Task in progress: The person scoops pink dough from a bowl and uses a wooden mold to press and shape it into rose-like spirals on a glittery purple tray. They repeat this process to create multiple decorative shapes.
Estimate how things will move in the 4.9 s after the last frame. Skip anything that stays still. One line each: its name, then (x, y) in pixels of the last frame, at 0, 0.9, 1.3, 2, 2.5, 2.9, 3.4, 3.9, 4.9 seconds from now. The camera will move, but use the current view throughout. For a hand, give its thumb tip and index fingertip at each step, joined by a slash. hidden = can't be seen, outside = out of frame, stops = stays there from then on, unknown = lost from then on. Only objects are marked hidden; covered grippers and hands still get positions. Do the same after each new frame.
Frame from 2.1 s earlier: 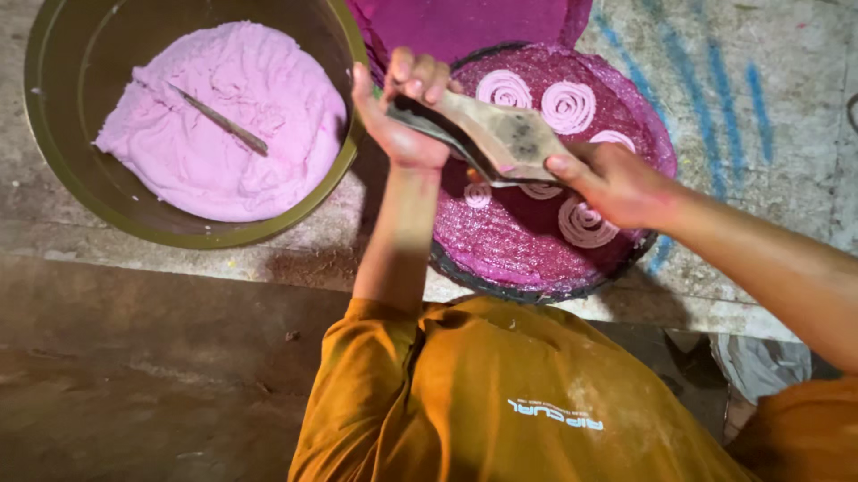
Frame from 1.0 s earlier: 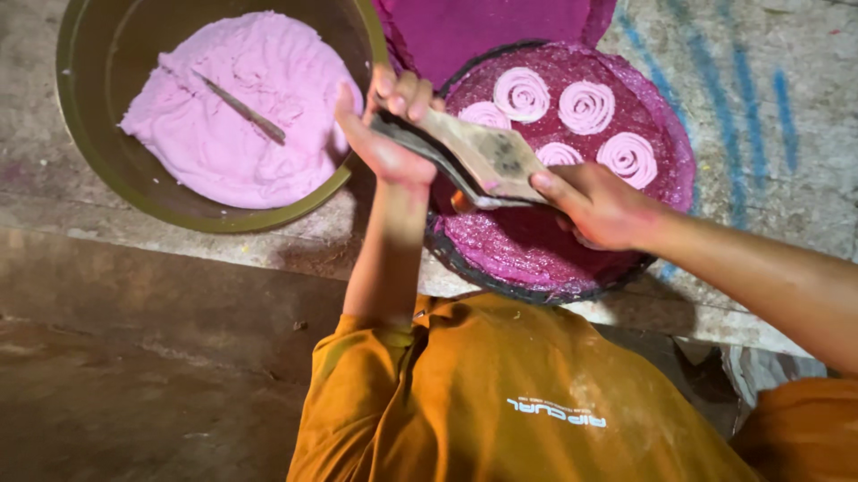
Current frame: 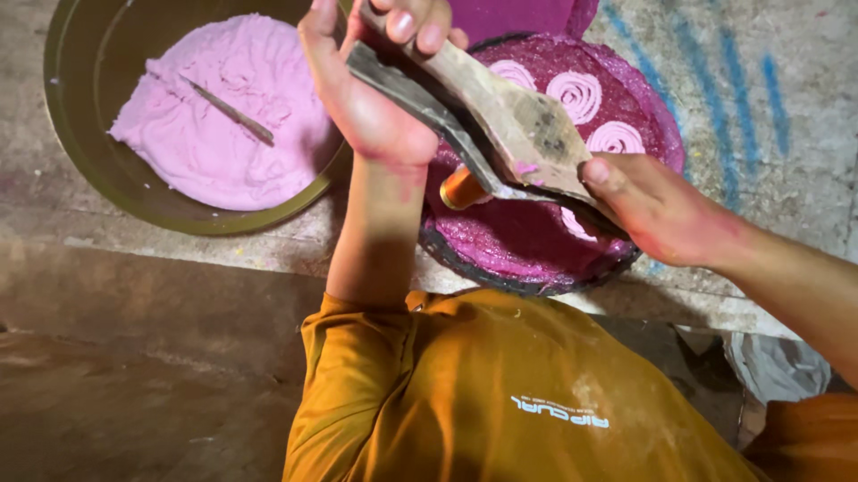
wooden dough press with orange nozzle: (530, 141) (585, 158) (575, 141) (513, 115) (458, 123) (468, 166) (544, 194) (557, 183) (571, 148)
left hand: outside/(382, 21) (470, 43)/(499, 57) (462, 35)/(488, 50) (383, 13)/(415, 34) (300, 30)/(342, 48) (308, 76)/(350, 93) (429, 99)/(457, 117) (424, 51)/(486, 65) (428, 212)/(422, 182)
right hand: (593, 162)/(604, 212) (633, 181)/(626, 227) (621, 163)/(614, 185) (554, 137)/(554, 150) (501, 134)/(513, 160) (517, 174)/(515, 203) (594, 214)/(607, 249) (605, 212)/(581, 242) (632, 190)/(578, 220)

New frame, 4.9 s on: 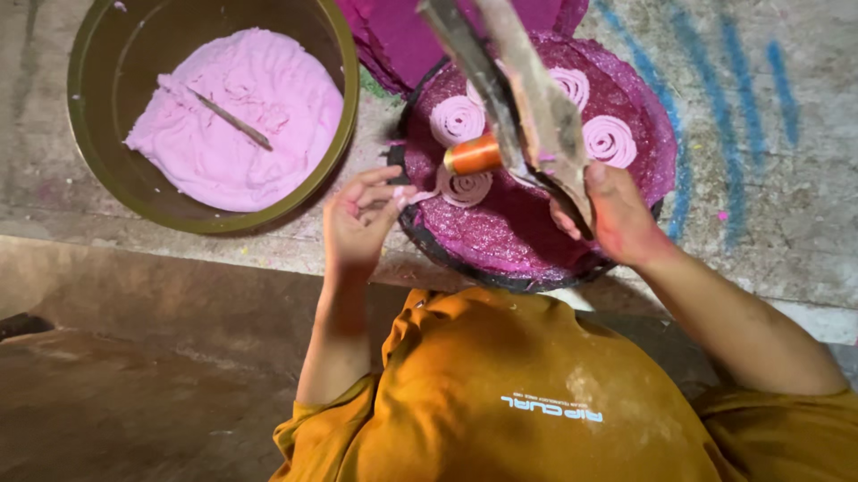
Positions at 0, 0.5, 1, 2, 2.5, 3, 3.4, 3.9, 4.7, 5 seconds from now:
wooden dough press with orange nozzle: (539, 127) (590, 131) (602, 142) (604, 146) (590, 119) (431, 183) (296, 227) (291, 224) (289, 233) (228, 277)
left hand: (404, 199)/(398, 170) (503, 192)/(506, 174) (500, 155)/(509, 136) (491, 145)/(499, 113) (296, 110)/(263, 71) (445, 197)/(421, 127) (350, 199)/(297, 164) (336, 195)/(286, 169) (333, 203)/(293, 182) (274, 229)/(238, 216)
right hand: (599, 165)/(554, 201) (649, 180)/(588, 193) (659, 194)/(600, 211) (657, 201)/(597, 214) (643, 172)/(579, 187) (536, 180)/(488, 200) (503, 199)/(501, 181) (502, 218)/(515, 209) (491, 175)/(488, 162) (425, 86)/(415, 88)

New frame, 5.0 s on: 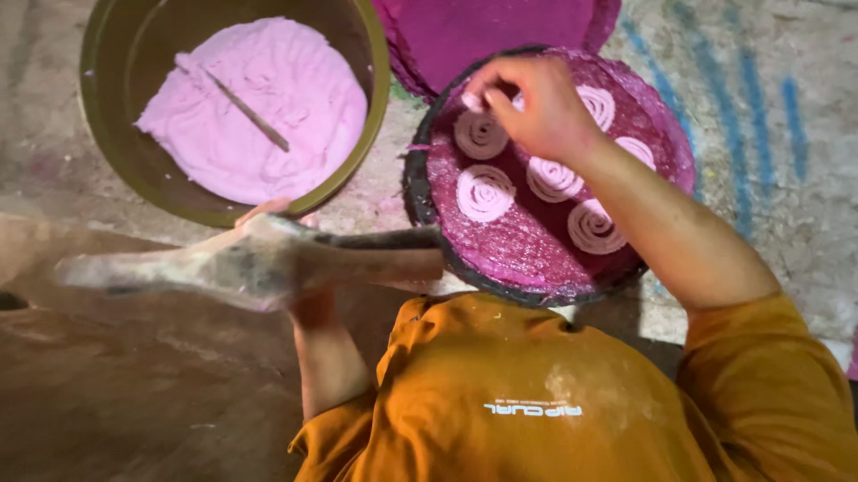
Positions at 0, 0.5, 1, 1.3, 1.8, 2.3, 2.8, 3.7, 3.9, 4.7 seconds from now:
wooden dough press with orange nozzle: (261, 264) (269, 282) (504, 145) (540, 235) (500, 405) (242, 162) (122, 75) (205, 57) (224, 75) (175, 23)
thin wooden stick: (249, 112) (249, 112) (249, 112) (249, 112) (249, 112) (249, 112) (248, 10) (221, 52) (227, 68) (274, 66)
left hand: (316, 220)/(279, 201) (299, 257)/(264, 246) (465, 221)/(418, 73) (575, 282)/(576, 233) (468, 390)/(478, 367) (242, 192)/(268, 175) (169, 84)/(138, 72) (248, 74)/(193, 17) (249, 98)/(228, 60) (195, 30)/outside
right hand: (491, 95)/(480, 95) (340, 103)/(332, 93) (583, 169)/(557, 194) (631, 267)/(626, 258) (589, 431)/(599, 369) (301, 26)/outside (281, 18)/(278, 14) (266, 58)/(267, 51) (288, 68)/(271, 58) (292, 77)/(278, 52)

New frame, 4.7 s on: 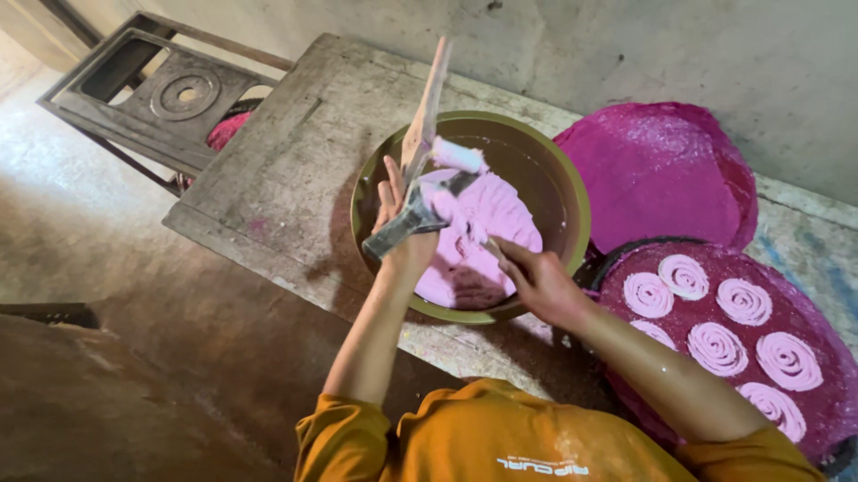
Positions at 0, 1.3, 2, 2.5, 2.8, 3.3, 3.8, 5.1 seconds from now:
wooden dough press with orange nozzle: (424, 194) (403, 210) (396, 179) (649, 379) (735, 463) (739, 391) (791, 364) (694, 328)
round magenta mesh mat with dough spirals: (717, 348) (717, 348) (717, 348) (717, 348) (717, 348) (717, 348) (646, 338) (694, 323)
round black-rimmed tray with purple lining: (711, 353) (711, 353) (711, 353) (711, 353) (711, 353) (711, 353) (638, 339) (687, 324)
left hand: (433, 202)/(416, 166) (432, 224)/(421, 207) (422, 215)/(418, 195) (642, 412)/(636, 373) outside/(700, 424) (595, 374)/(573, 305) (527, 315)/(523, 272) (593, 243)/(607, 243)
right hand: (501, 260)/(491, 236) (538, 255)/(530, 239) (507, 215)/(516, 163) (807, 444)/outside outside outside/(728, 413) outside/(766, 389) (752, 364)/(725, 395)

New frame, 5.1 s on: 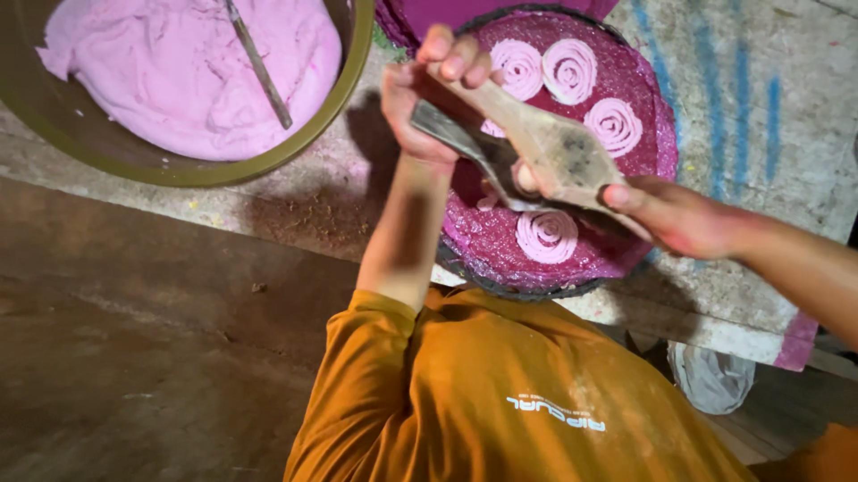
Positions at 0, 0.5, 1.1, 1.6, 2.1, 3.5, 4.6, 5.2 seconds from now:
wooden dough press with orange nozzle: (552, 163) (577, 172) (565, 199) (550, 145) (584, 191) (592, 118) (578, 121) (547, 110)
left hand: (412, 66)/(431, 63) (424, 75)/(449, 66) (401, 100)/(428, 91) (379, 34)/(411, 31) (414, 90)/(453, 84) unknown
right hand: (614, 191)/(591, 217) (646, 200)/(613, 232) (644, 226)/(613, 266) (613, 176)/(598, 199) (662, 212)/(631, 257) (652, 163)/(633, 183) (619, 142)/(600, 178) (602, 139)/(566, 162)

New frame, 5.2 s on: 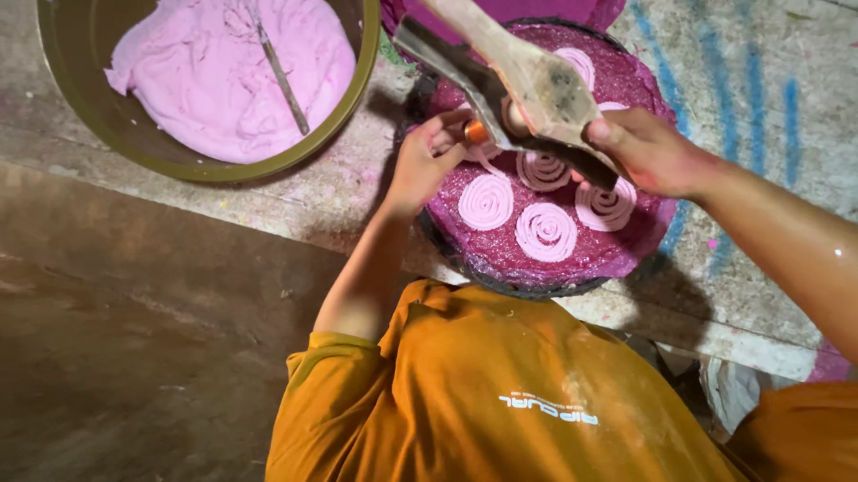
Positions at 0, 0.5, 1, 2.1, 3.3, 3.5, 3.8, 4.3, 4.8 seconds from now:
wooden dough press with orange nozzle: (543, 99) (604, 106) (645, 154) (718, 210) (708, 235) stops
round magenta mesh mat with dough spirals: (544, 161) (544, 161) (544, 161) (544, 161) (549, 133) (577, 123) (782, 71) outside outside
round black-rimmed tray with purple lining: (539, 161) (539, 161) (539, 161) (539, 161) (539, 161) (539, 161) (539, 161) (539, 161) (549, 113)
left hand: (462, 150)/(469, 112) (449, 194)/(453, 184) (455, 207)/(457, 189) (401, 165)/(395, 144) (425, 110)/(427, 90) (462, 75)/(476, 51) outside outside (410, 94)/(402, 68)
right hand: (598, 125)/(569, 154) (676, 152)/(610, 150) (718, 214)/(616, 194) (688, 244)/(734, 258) (648, 116)/(660, 115) (694, 98)/(703, 97) outside outside (684, 281)/(754, 250)

